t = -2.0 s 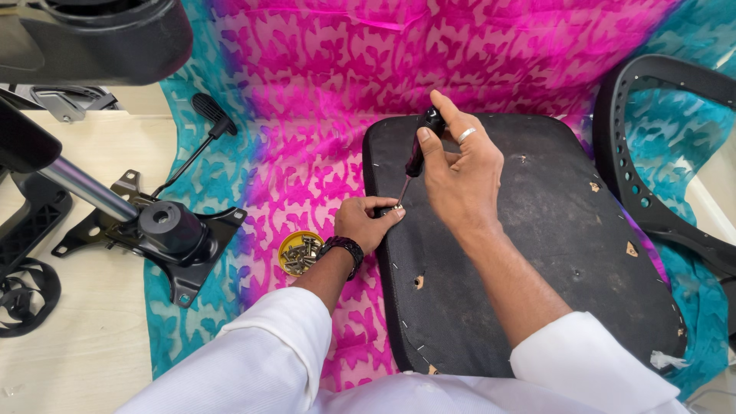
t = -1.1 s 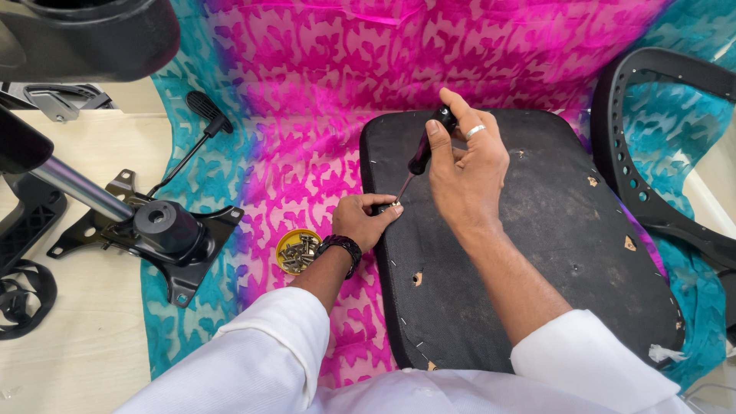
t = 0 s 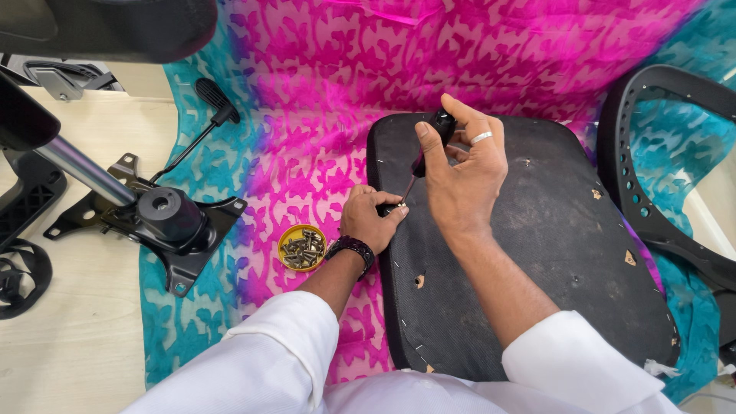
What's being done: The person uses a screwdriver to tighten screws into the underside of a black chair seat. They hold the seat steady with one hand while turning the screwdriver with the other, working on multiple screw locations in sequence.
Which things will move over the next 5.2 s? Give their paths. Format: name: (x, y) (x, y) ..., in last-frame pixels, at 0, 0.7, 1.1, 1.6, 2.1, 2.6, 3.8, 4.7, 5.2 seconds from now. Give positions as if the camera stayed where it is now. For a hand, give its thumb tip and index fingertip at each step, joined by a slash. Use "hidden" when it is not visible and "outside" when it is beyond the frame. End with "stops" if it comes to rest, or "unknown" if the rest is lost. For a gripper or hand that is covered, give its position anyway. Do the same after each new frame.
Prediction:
right hand: (420, 126)/(443, 99) (429, 121)/(450, 107) (433, 116)/(443, 97) (444, 116)/(458, 94) (442, 116)/(457, 97) (426, 123)/(441, 104) (430, 123)/(443, 89) (427, 118)/(442, 95) (434, 115)/(447, 94)

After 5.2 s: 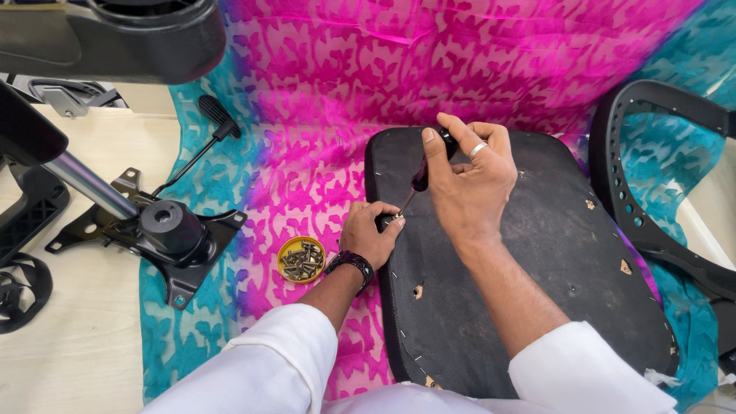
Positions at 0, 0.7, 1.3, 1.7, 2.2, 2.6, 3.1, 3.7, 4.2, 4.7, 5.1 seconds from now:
right hand: (428, 133)/(441, 113) (431, 136)/(448, 112) (434, 138)/(452, 116) (439, 146)/(458, 119) (426, 141)/(441, 115) (415, 142)/(432, 113) (416, 139)/(430, 114) (409, 146)/(418, 116) (432, 150)/(448, 118) (430, 150)/(443, 119) (418, 146)/(438, 125)

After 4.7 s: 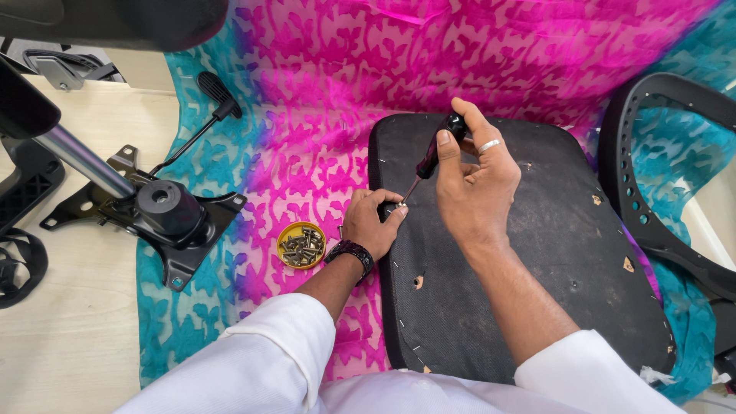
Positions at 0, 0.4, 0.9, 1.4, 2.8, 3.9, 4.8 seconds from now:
left hand: (404, 211)/(398, 202) (404, 211)/(398, 200) (404, 210)/(398, 200) (407, 216)/(400, 209) (425, 249)/(405, 204) stops
right hand: (440, 134)/(455, 102) (428, 129)/(449, 107) (440, 128)/(459, 101) (433, 124)/(454, 101) (438, 126)/(460, 101) (437, 121)/(449, 102) (440, 114)/(453, 80)

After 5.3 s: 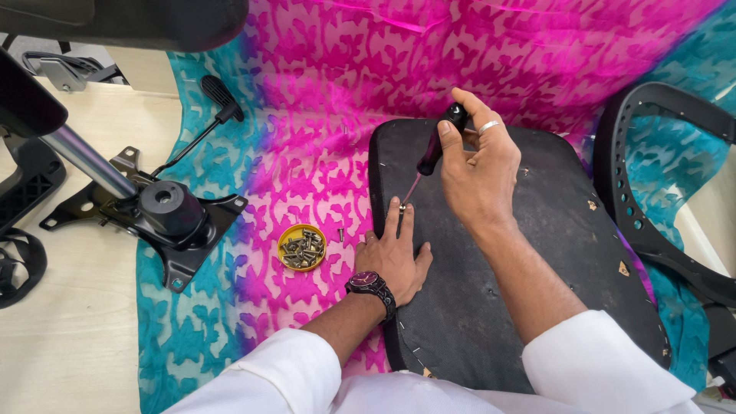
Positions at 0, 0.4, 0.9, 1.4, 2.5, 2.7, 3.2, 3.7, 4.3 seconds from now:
black-handled screwdriver: (432, 152) (430, 158) (431, 161) (438, 164) (440, 162) (441, 162) (443, 162) (447, 163) (448, 166)
left hand: (427, 249)/(405, 205) (425, 247)/(403, 205) (424, 246)/(401, 204) (423, 246)/(401, 204) (425, 286)/(400, 203) (426, 286)/(400, 203) (421, 286)/(402, 204) stops
right hand: (443, 123)/(458, 93) (433, 130)/(452, 103) (429, 134)/(452, 107) (442, 132)/(461, 109) (451, 139)/(469, 103) (453, 137)/(466, 104) (449, 140)/(466, 101) (453, 137)/(473, 106) (460, 140)/(478, 110)

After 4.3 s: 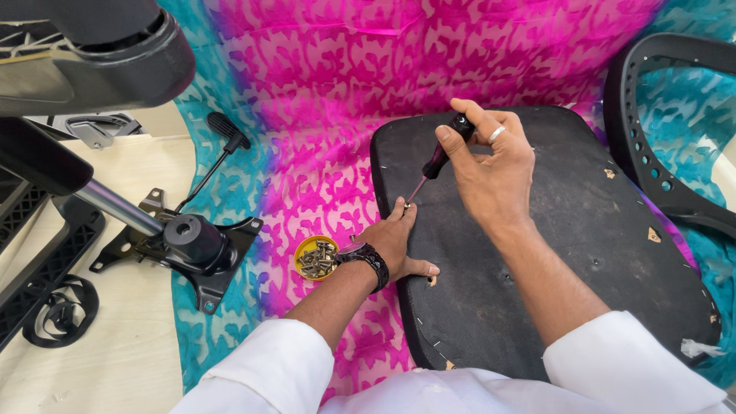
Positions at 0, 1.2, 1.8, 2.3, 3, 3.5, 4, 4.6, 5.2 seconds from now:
right hand: (445, 132)/(457, 99) (445, 119)/(458, 88) (443, 118)/(457, 94) (444, 116)/(452, 94) (448, 116)/(459, 94) (445, 115)/(452, 95) (443, 113)/(453, 87) (435, 117)/(447, 91) (432, 116)/(439, 86)

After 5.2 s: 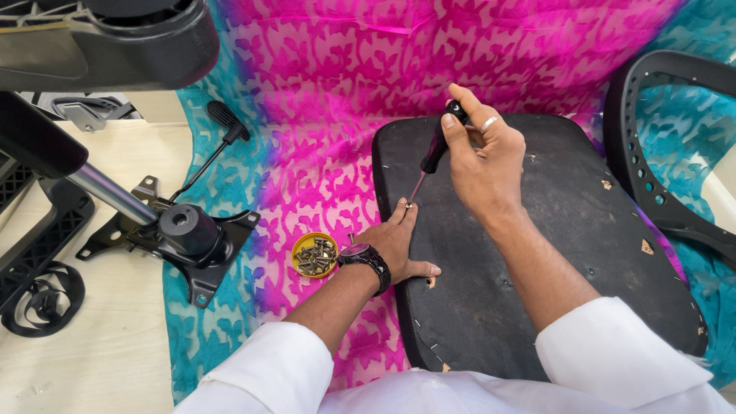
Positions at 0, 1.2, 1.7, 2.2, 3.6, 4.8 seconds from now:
right hand: (443, 115)/(451, 86) (452, 115)/(466, 87) (445, 116)/(451, 89) (457, 112)/(467, 87) (427, 122)/(445, 92) (430, 117)/(446, 95)

